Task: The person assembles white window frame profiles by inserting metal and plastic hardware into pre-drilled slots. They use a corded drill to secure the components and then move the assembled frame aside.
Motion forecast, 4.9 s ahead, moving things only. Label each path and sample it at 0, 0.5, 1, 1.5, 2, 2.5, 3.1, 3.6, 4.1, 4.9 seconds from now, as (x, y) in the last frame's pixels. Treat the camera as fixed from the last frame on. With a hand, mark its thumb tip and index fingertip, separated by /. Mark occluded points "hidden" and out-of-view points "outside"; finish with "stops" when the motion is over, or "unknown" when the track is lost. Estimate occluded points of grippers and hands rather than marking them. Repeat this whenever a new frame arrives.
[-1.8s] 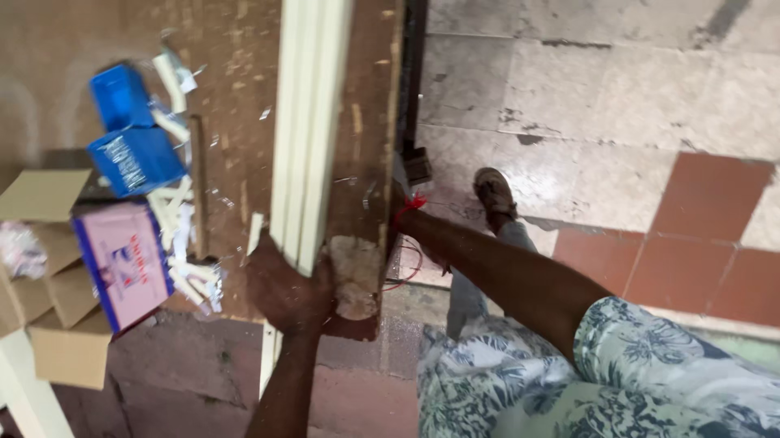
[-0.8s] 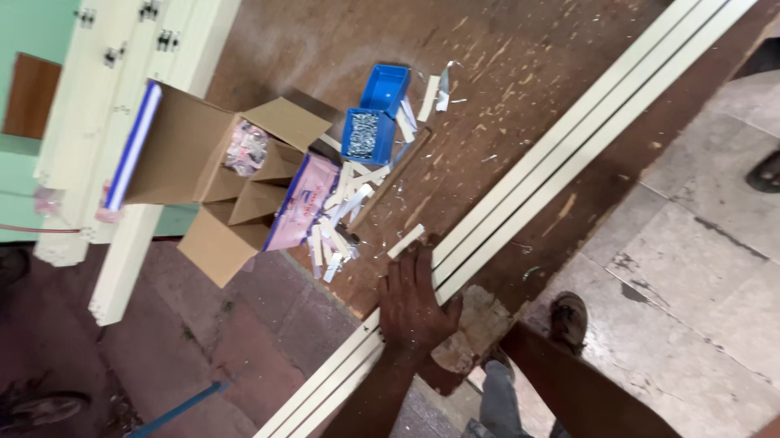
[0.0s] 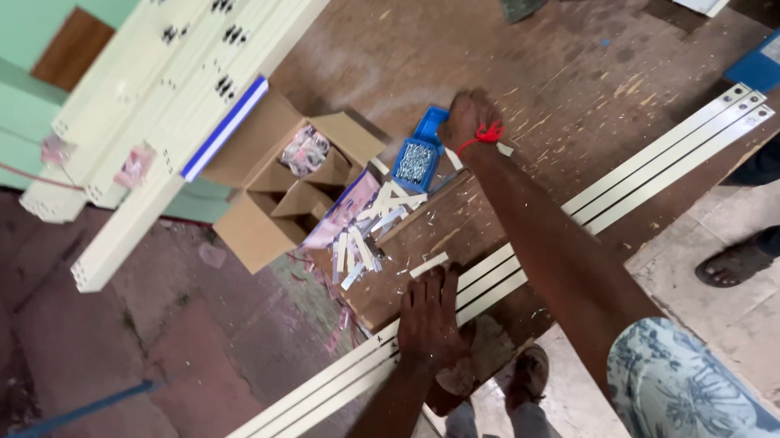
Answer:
small blue screw box: (419, 156) (408, 173) (405, 170) (399, 171) (410, 154) (402, 165) (604, 361) (484, 286) hidden hidden
left hand: (474, 324)/(449, 267) (477, 323)/(453, 266) (478, 323)/(454, 267) (481, 322)/(452, 263) (480, 324)/(452, 264) (475, 320)/(450, 259) (436, 312)/(419, 259) (413, 316)/(402, 264) (441, 325)/(429, 267) (282, 222)/(257, 227)
right hand: (444, 118)/(457, 97) (411, 198)/(401, 157) (405, 189)/(398, 155) (391, 182)/(394, 159) (394, 186)/(389, 156) (413, 184)/(395, 126) (568, 371)/(610, 337) (465, 291)/(496, 273) (472, 300)/(476, 287) (366, 137)/(375, 141)

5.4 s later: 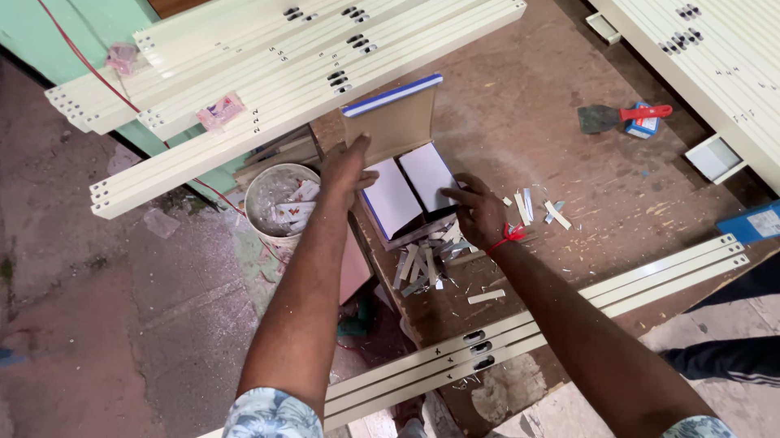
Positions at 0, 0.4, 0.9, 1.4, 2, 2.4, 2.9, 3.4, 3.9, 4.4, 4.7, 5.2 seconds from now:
pink Starlock cardboard box: (408, 189) (415, 191) (395, 197) (389, 200) (415, 208) (732, 432) outside (543, 341) hidden hidden hidden hidden
left hand: (369, 135)/(365, 145) (376, 215)/(385, 173) (384, 243)/(378, 208) (381, 252)/(377, 236) (383, 258)/(358, 215) (638, 425)/(640, 349) (558, 368)/(580, 343) (550, 381)/(553, 356) (556, 387)/(563, 361) (568, 378)/(572, 359) (602, 345)/(608, 326) (469, 260)/(468, 251)
right hand: (460, 201)/(436, 178) (447, 204)/(437, 182) (443, 206)/(458, 170) (436, 219)/(433, 208) (491, 262)/(483, 227) outside outside (543, 348)/(543, 366) (466, 340)/(480, 329) outside outside (622, 383)/(624, 365)

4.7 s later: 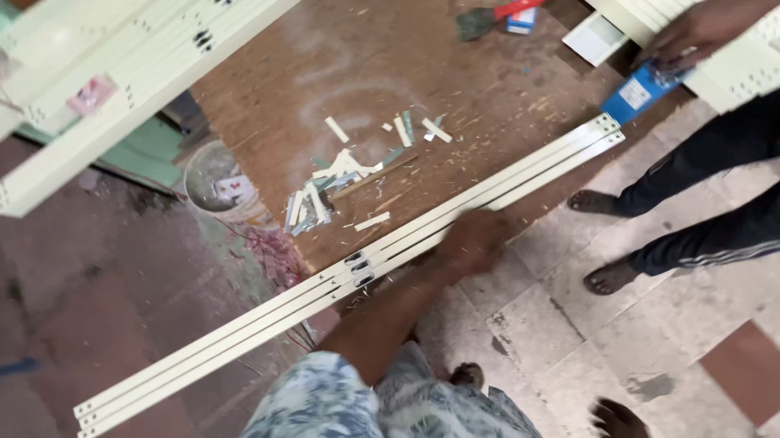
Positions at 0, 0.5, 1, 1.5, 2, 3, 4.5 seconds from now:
wooden-handled hammer: (372, 178) (368, 184) (497, 284) (506, 305) (466, 246) hidden hidden
left hand: (495, 249)/(500, 230) (374, 195)/(373, 187) (446, 244)/(433, 205) (405, 241)/(390, 196) (389, 241)/(375, 199) (420, 253)/(413, 205) (309, 234)/(273, 226)
right hand: (592, 373)/(593, 367) (511, 280)/(516, 264) (508, 308)/(513, 302) (487, 313)/(489, 301) (468, 273)/(470, 259) (499, 319)/(492, 320) (487, 200)/(473, 165)

